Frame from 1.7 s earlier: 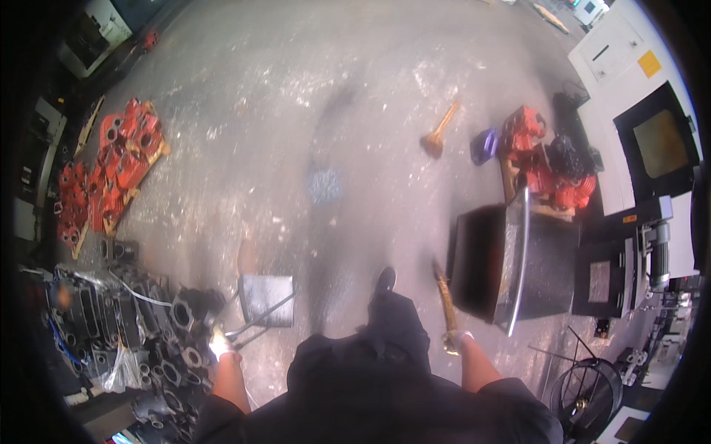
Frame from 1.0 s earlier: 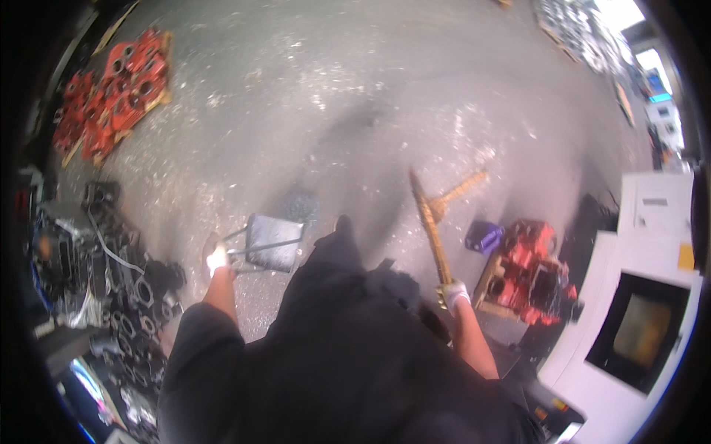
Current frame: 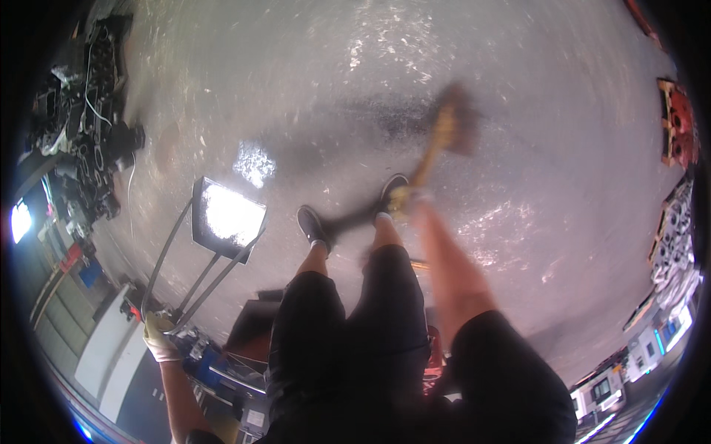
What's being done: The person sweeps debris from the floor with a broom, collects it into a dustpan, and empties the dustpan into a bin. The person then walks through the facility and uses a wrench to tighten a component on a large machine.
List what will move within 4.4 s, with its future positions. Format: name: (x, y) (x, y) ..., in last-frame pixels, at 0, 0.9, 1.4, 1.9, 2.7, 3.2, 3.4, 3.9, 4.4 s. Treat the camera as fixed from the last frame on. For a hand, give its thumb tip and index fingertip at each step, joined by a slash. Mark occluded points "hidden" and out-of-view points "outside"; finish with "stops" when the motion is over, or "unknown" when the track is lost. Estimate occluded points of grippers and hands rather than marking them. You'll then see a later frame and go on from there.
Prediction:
straw broom with wrapped handle: (437, 144) (419, 123) (238, 171) (439, 183) (460, 124) (252, 157) (203, 174) outside (211, 91)
long-handled metal dustpan: (226, 224) (254, 246) (240, 254) (257, 247) (257, 256) (257, 250) (246, 247) (245, 229) (221, 184)
left hand: (149, 308)/(163, 321) (208, 310)/(216, 318) (212, 318)/(221, 323) (215, 309)/(224, 316) (219, 315)/(226, 319) (224, 317)/(232, 324) (227, 313)/(234, 319) (210, 299)/(217, 306) (167, 285)/(178, 287)
right hand: (407, 197)/(404, 202) (448, 178)/(452, 181) (270, 211)/(272, 216) (428, 212)/(433, 218) (460, 186)/(467, 192) (259, 210)/(264, 210) (226, 198)/(229, 197) (429, 18)/(435, 15) (225, 112)/(231, 107)

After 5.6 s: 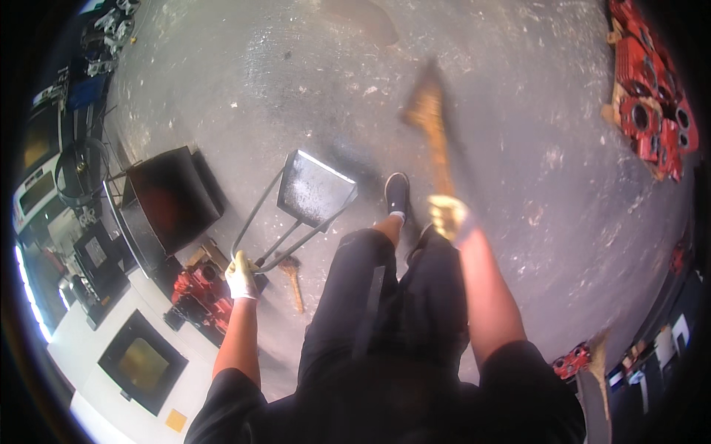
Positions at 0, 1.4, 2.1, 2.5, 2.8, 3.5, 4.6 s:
straw broom with wrapped handle: (434, 135) (555, 66) (323, 39) outside (285, 34) outside outside
long-handled metal dustpan: (312, 192) (338, 145) (304, 186) (315, 174) (318, 176) (302, 135) (299, 87)
left hand: (238, 252)/(246, 265) (274, 225)/(284, 228) (286, 276)/(302, 283) (305, 276)/(321, 280) (314, 286)/(331, 286) (295, 226)/(313, 221) (309, 154)/(322, 131)
right hand: (436, 199)/(438, 202) (562, 106)/(566, 110) (357, 56)/(362, 58) (390, 1)/outside (303, 62)/(305, 60) outside outside

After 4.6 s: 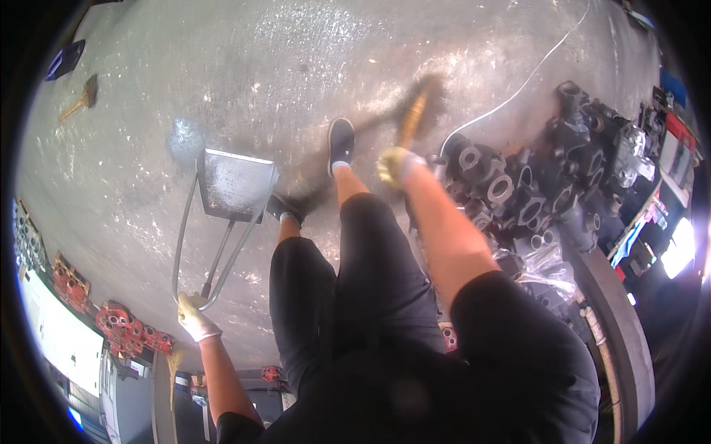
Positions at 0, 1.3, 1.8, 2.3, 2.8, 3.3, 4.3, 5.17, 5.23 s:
straw broom with wrapped handle: (413, 118) (349, 36) (310, 21) (353, 12) outside outside outside (157, 65) (134, 55)
long-handled metal dustpan: (235, 190) (227, 232) (222, 228) (213, 218) (207, 176) (187, 144) (226, 224) (222, 251) (216, 250)
left hand: (181, 295)/(198, 303) (206, 318)/(218, 322) (207, 321)/(220, 325) (204, 300)/(218, 303) (181, 282)/(196, 287) (155, 277)/(171, 281) (247, 323)/(255, 319) (252, 333)/(261, 330) (248, 328)/(256, 325)
right hand: (385, 154)/(387, 160) (416, 101)/(421, 101) (339, 82)/(343, 82) (420, 87)/(428, 87) (371, 0)/outside outside outside (198, 30)/(204, 21) (177, 31)/(183, 23)

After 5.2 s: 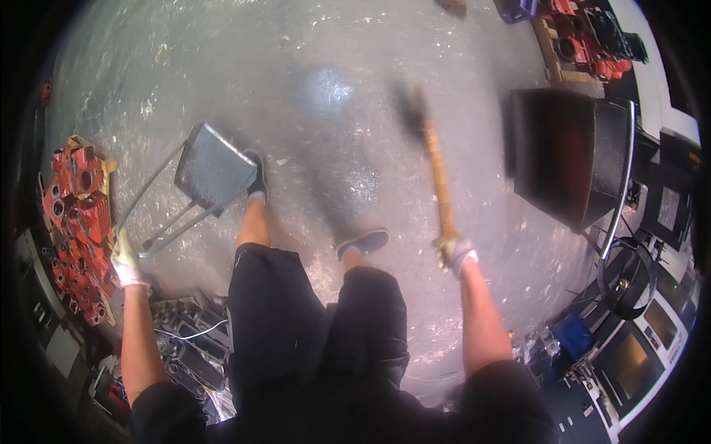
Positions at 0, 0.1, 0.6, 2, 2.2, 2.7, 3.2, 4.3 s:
straw broom with wrapped handle: (435, 164) (463, 142) (329, 130) outside (282, 43) (360, 108) outside (327, 55)
long-handled metal dustpan: (212, 172) (211, 154) (196, 98) (175, 113) (171, 120) (168, 124) (181, 100) (179, 129)
left hand: (121, 224)/(129, 237) (121, 208)/(129, 222) (115, 152)/(121, 167) (115, 179)/(121, 191) (111, 185)/(118, 196) (114, 183)/(118, 198) (108, 162)/(111, 176) (98, 189)/(107, 193)
right hand: (439, 234)/(442, 237) (450, 207)/(453, 213) (341, 203)/(344, 203) (340, 12)/(346, 15) (320, 74)/(329, 72) (434, 136)/(440, 134) (394, 14)/(402, 18) (332, 94)/(332, 106)

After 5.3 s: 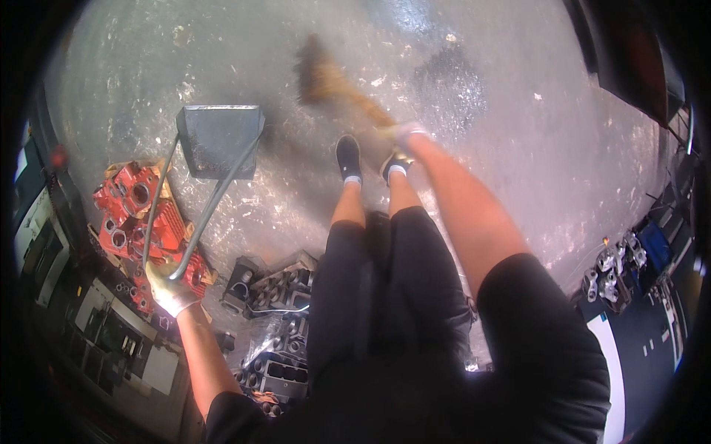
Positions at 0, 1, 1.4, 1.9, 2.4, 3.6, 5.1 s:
straw broom with wrapped handle: (349, 94) (481, 120) (490, 102) outside (478, 101) (467, 119) (482, 181)
long-handled metal dustpan: (219, 144) (306, 90) (311, 7) outside outside (500, 60) (480, 12)
left hand: (148, 267)/(165, 266) (163, 188)/(180, 206) (141, 97)/(163, 111) outside outside (494, 44)/(473, 30) outside
right hand: (382, 137)/(394, 142) (511, 179)/(519, 184) (519, 194)/(520, 196) outside (452, 146)/(444, 157) (407, 121)/(400, 128) (424, 207)/(421, 212)

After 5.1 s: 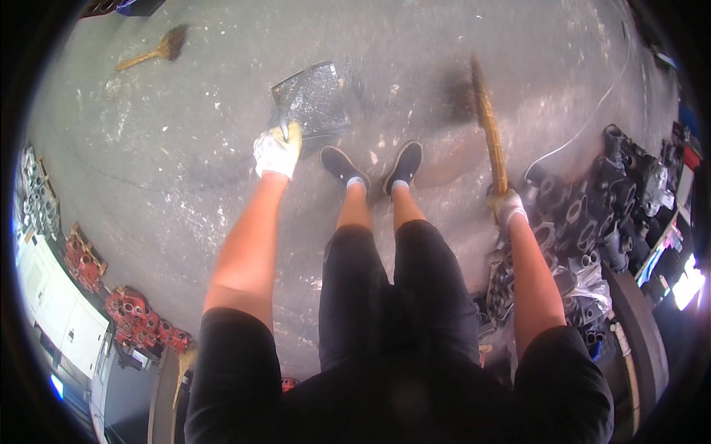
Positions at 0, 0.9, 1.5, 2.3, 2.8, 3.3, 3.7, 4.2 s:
straw broom with wrapped handle: (488, 122) (389, 73) (289, 134) (267, 162) (255, 69) (252, 190) (305, 81) (251, 215)
long-handled metal dustpan: (311, 102) (269, 116) (246, 131) (231, 155) (232, 193) (231, 200) (237, 203) (235, 206)
left hand: (295, 125)/(287, 141) (270, 140)/(269, 154) (264, 146)/(266, 161) (241, 174)/(244, 187) (240, 218)/(249, 228) (240, 222)/(250, 231) (243, 241)/(252, 252) (244, 234)/(253, 241)
right hand: (484, 197)/(488, 197) (429, 165)/(435, 160) (329, 205)/(337, 205) (297, 222)/(304, 225) (315, 99)/(325, 85) (308, 230)/(319, 227) (352, 152)/(360, 146) (297, 251)/(307, 252)

